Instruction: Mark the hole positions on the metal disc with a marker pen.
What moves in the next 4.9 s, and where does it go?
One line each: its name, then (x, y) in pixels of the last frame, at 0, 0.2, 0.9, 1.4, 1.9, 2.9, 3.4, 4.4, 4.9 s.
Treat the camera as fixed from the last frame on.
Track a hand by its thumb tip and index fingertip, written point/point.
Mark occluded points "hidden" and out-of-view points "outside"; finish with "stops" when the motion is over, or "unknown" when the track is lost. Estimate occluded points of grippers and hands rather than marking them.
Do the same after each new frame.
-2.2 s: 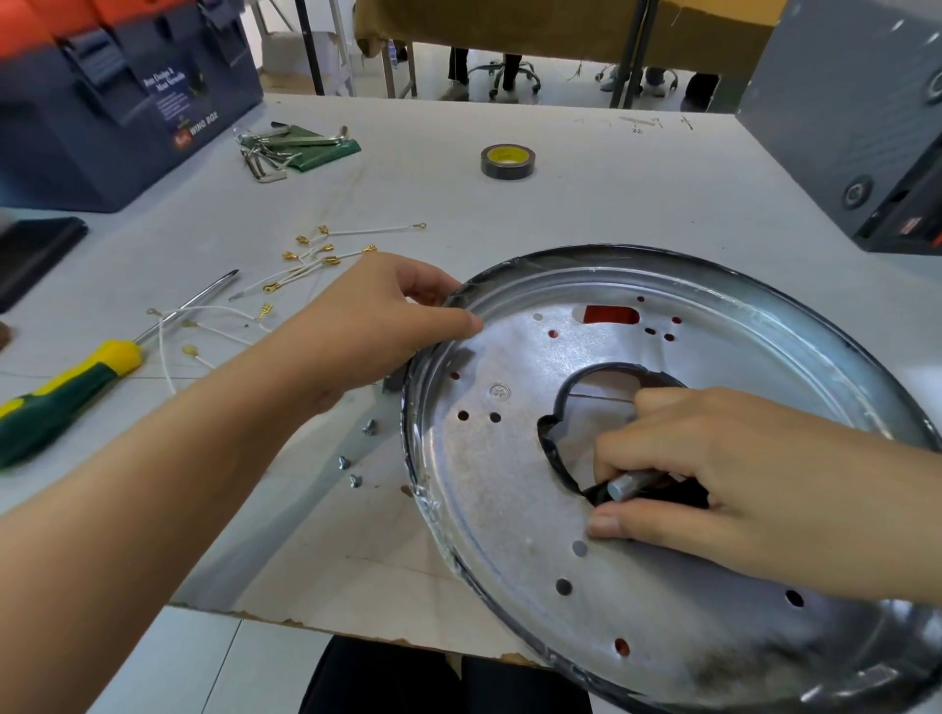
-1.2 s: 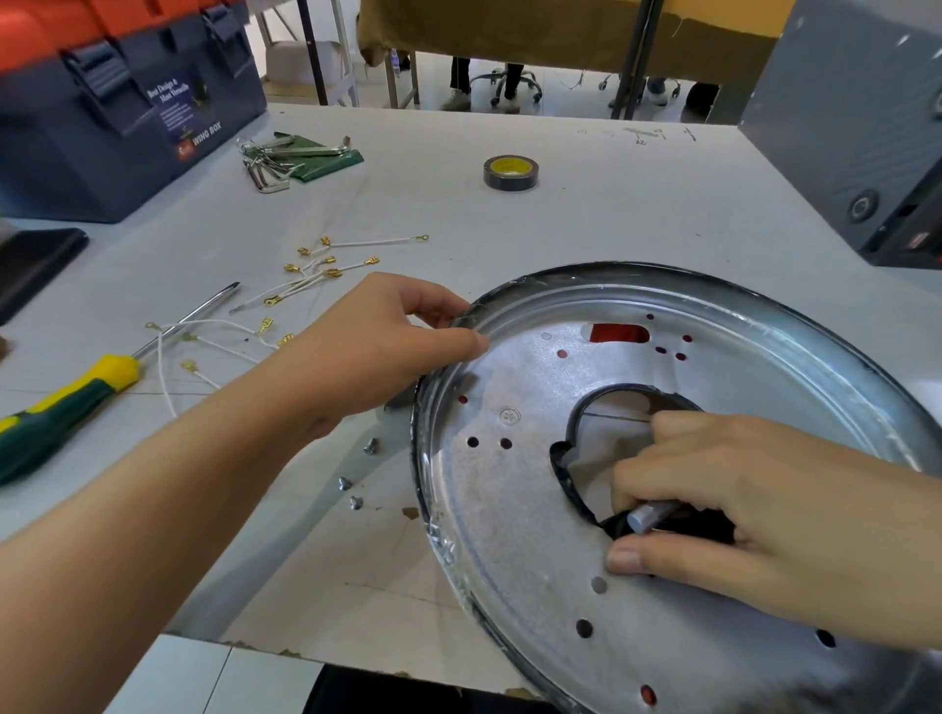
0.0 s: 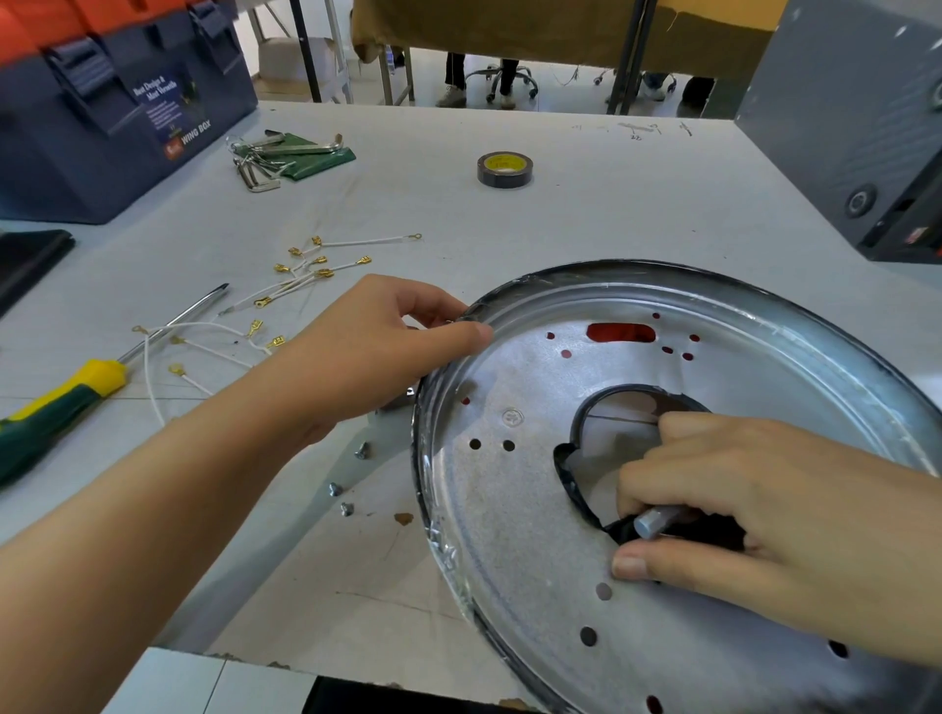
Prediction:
round metal disc with holes: hidden hidden hidden (685, 499) (682, 500) (689, 500) (742, 382) (798, 300) (801, 295)
red plastic ring base: hidden hidden hidden hidden (566, 680) (619, 675) (758, 116) outside outside
gray marker pen: hidden hidden hidden outside (901, 414) outside outside outside outside

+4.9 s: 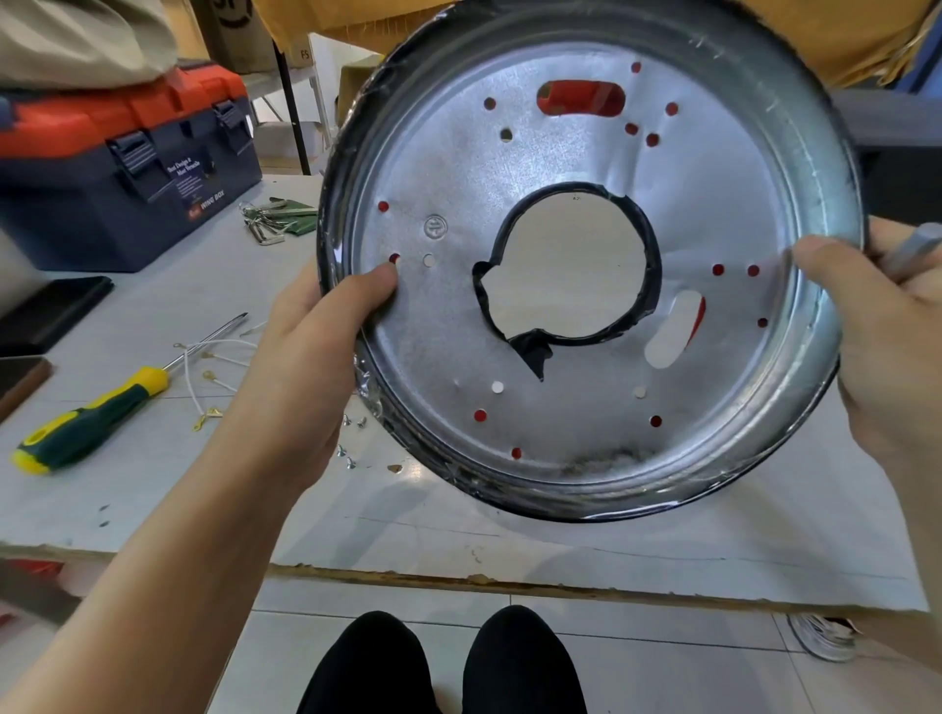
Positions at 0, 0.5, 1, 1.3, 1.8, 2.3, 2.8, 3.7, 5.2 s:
round metal disc with holes: (583, 258) (577, 251) (576, 253) (578, 255) (580, 257) (574, 270) (566, 285) (545, 351) (575, 393)
red plastic ring base: (581, 99) (578, 81) (578, 80) (581, 84) (581, 87) (567, 111) (559, 128) (556, 218) (659, 354)
gray marker pen: (911, 252) (918, 251) (915, 257) (914, 260) (909, 265) hidden hidden (778, 321) (646, 274)
left hand: (392, 265)/(421, 255) (370, 257)/(395, 233) (373, 263)/(406, 243) (378, 264)/(410, 259) (381, 263)/(411, 245) (377, 291)/(405, 267) (380, 297)/(398, 247) (397, 319)/(414, 301) (509, 313)/(514, 311)
right hand: (805, 235)/(762, 260) (808, 231)/(801, 258) (812, 233)/(805, 260) (814, 239)/(799, 277) (812, 237)/(799, 259) (787, 261)/(791, 278) (782, 264)/(759, 279) (699, 333)/(684, 296) (600, 300)/(623, 311)

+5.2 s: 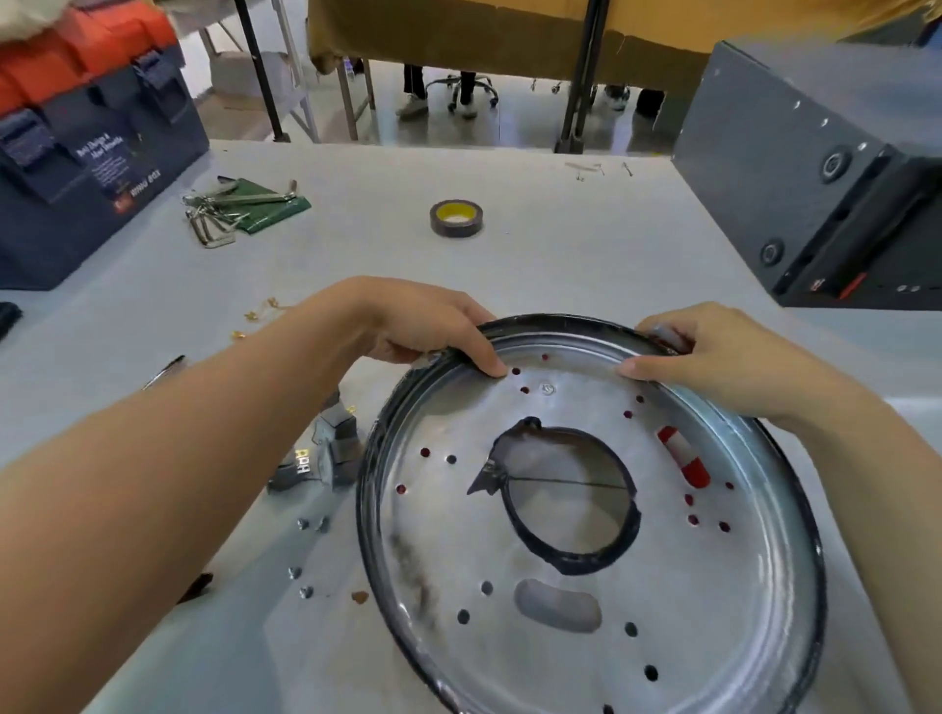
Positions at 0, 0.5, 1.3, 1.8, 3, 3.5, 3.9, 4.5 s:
round metal disc with holes: (581, 508) (587, 518) (596, 514) (594, 538) (666, 498) (654, 477) (646, 461) (634, 440)
red plastic ring base: (687, 461) (412, 632) (472, 680) outside (564, 636) (567, 570) (570, 561) (579, 582)
gray marker pen: (673, 339) (723, 365) (729, 380) (604, 521) hidden hidden hidden (657, 437)
left hand: (500, 374)/(507, 384) (476, 329)/(466, 341) (440, 419)/(431, 434) (439, 379)/(438, 396) (417, 550)/(404, 579) (412, 492)/(404, 480) (417, 479)/(414, 444) (423, 440)/(424, 438)
right hand: (612, 363)/(641, 383) (654, 386)/(714, 411) (669, 406)/(740, 420) (535, 578)/(561, 546) (580, 552)/(611, 510) unknown

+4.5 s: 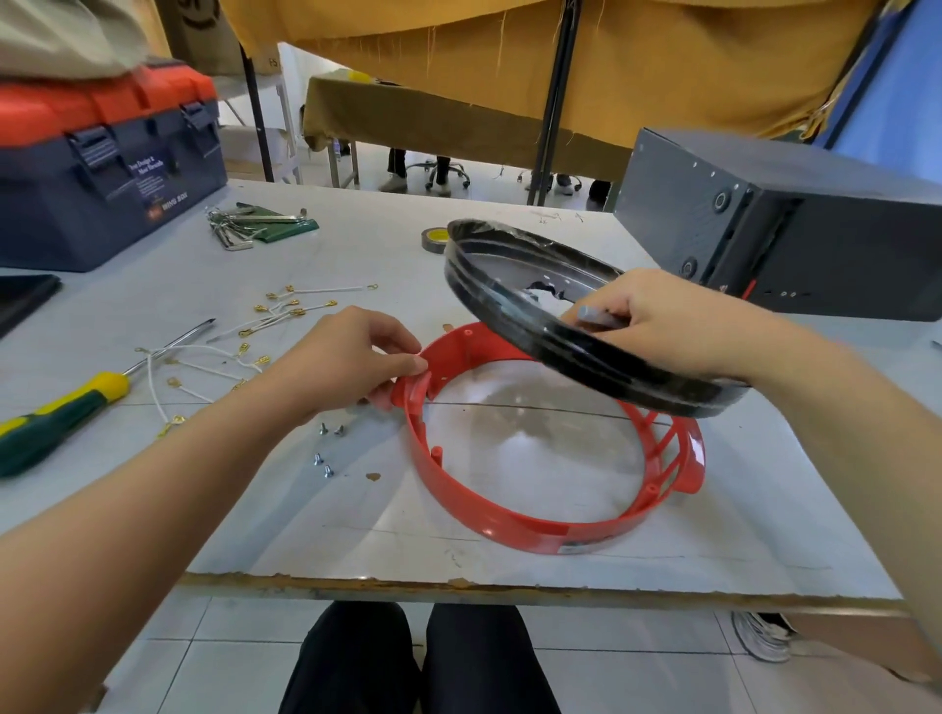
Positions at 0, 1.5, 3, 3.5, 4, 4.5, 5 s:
round metal disc with holes: (581, 321) (579, 359) (562, 412) (549, 417) (556, 408) (554, 407) (564, 407)
red plastic ring base: (548, 437) (542, 450) (461, 509) (607, 361) (492, 534) (605, 349) (594, 344)
gray marker pen: (596, 317) (587, 365) (561, 447) (563, 453) (576, 437) (551, 424) (565, 415)
left hand: (426, 358)/(427, 358) (406, 376)/(417, 365) (394, 366)/(409, 365) (398, 368)/(407, 363) (406, 363)/(414, 359) (414, 355)/(442, 350) (409, 356)/(438, 352)
right hand: (551, 334)/(603, 360) (542, 376)/(559, 372) (521, 449)/(557, 448) (540, 449)/(543, 449) (561, 449)/(550, 440) (526, 440)/(507, 417) (547, 447)/(506, 408)

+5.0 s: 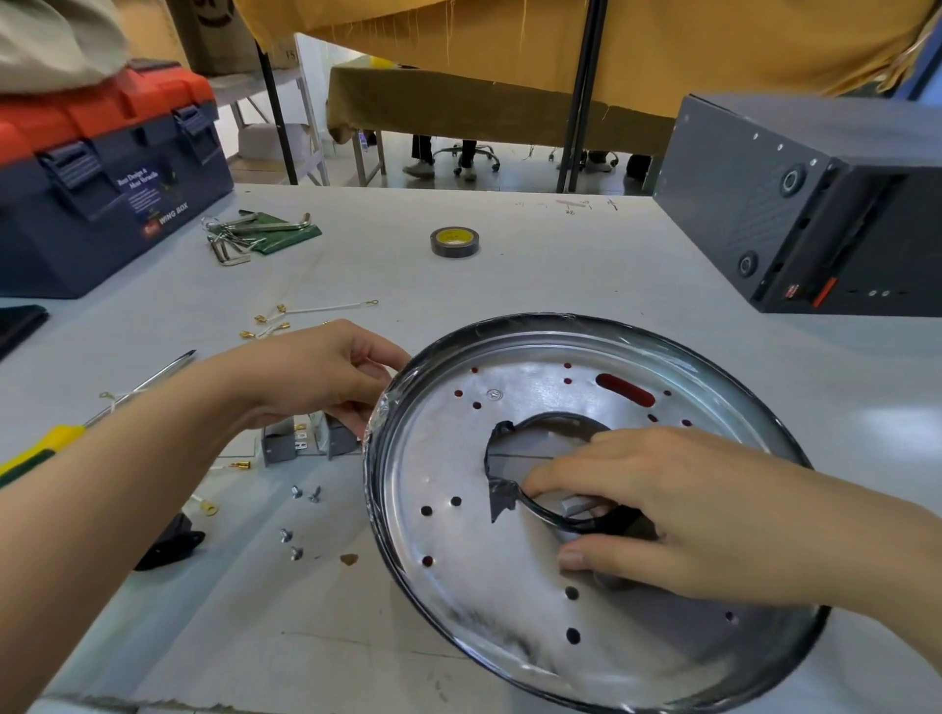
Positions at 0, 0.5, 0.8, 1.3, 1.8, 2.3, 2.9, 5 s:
round metal disc with holes: (581, 493) (600, 492) (605, 493) (608, 485) (612, 494) (597, 495) (582, 503) (581, 490)
red plastic ring base: (626, 390) (434, 596) (434, 590) (456, 606) (436, 601) (384, 462) hidden hidden
gray marker pen: (583, 505) (593, 503) (595, 502) (599, 489) (557, 418) (526, 451) (520, 472) (531, 447)
left hand: (399, 397)/(435, 391) (404, 397)/(432, 387) (406, 397)/(434, 387) (403, 398)/(432, 386) (433, 374)/(461, 383) (447, 365)/(481, 377) (458, 365)/(493, 371) (457, 365)/(478, 393)
right hand: (556, 563)/(507, 485) (584, 557)/(529, 492) (587, 559)/(531, 492) (584, 545)/(533, 486) (515, 439)/(512, 405) (510, 436)/(477, 394) (566, 429)/(530, 393) (621, 443)/(582, 405)

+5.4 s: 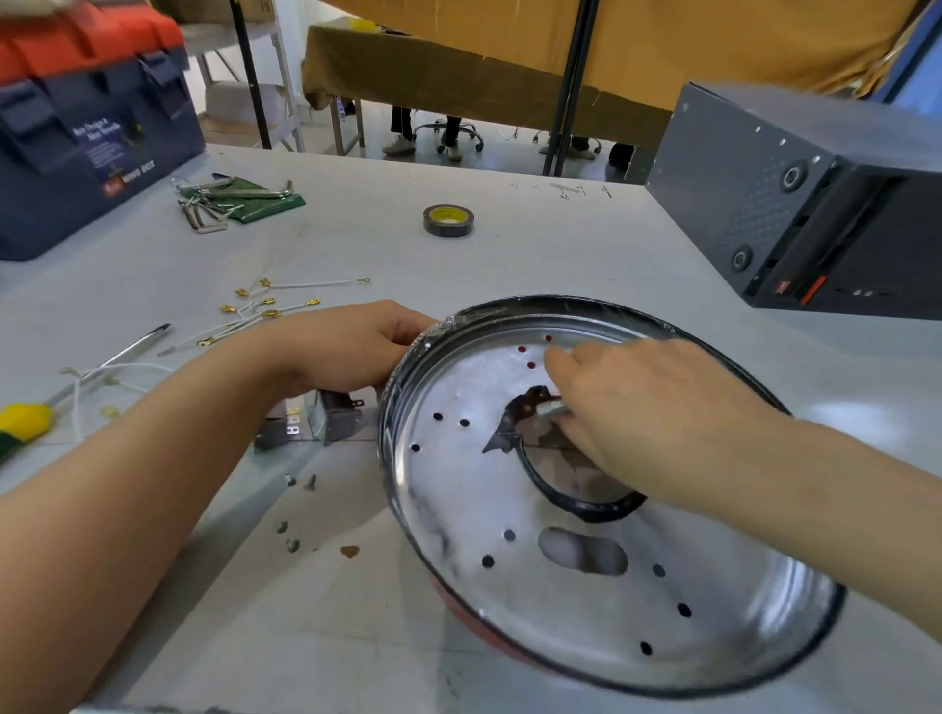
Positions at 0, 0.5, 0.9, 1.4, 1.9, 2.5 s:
round metal disc with holes: (596, 478) (602, 476) (602, 488) (611, 502) (615, 449) (610, 445)
red plastic ring base: (486, 630) (507, 635) (497, 640) (693, 442) (576, 619) (586, 624)
gray marker pen: (553, 408) (558, 487) (564, 508) (571, 527) (610, 454) (580, 455)
left hand: (446, 361)/(468, 382) (389, 406)/(378, 445) (428, 462)/(439, 452) (447, 468)/(459, 447) (417, 389)/(454, 454) (397, 374)/(448, 433)
right hand: (561, 391)/(555, 383) (488, 513)/(557, 502) (505, 542)/(572, 517) (511, 567)/(586, 532) (550, 502)/(572, 474) (518, 488)/(555, 471)

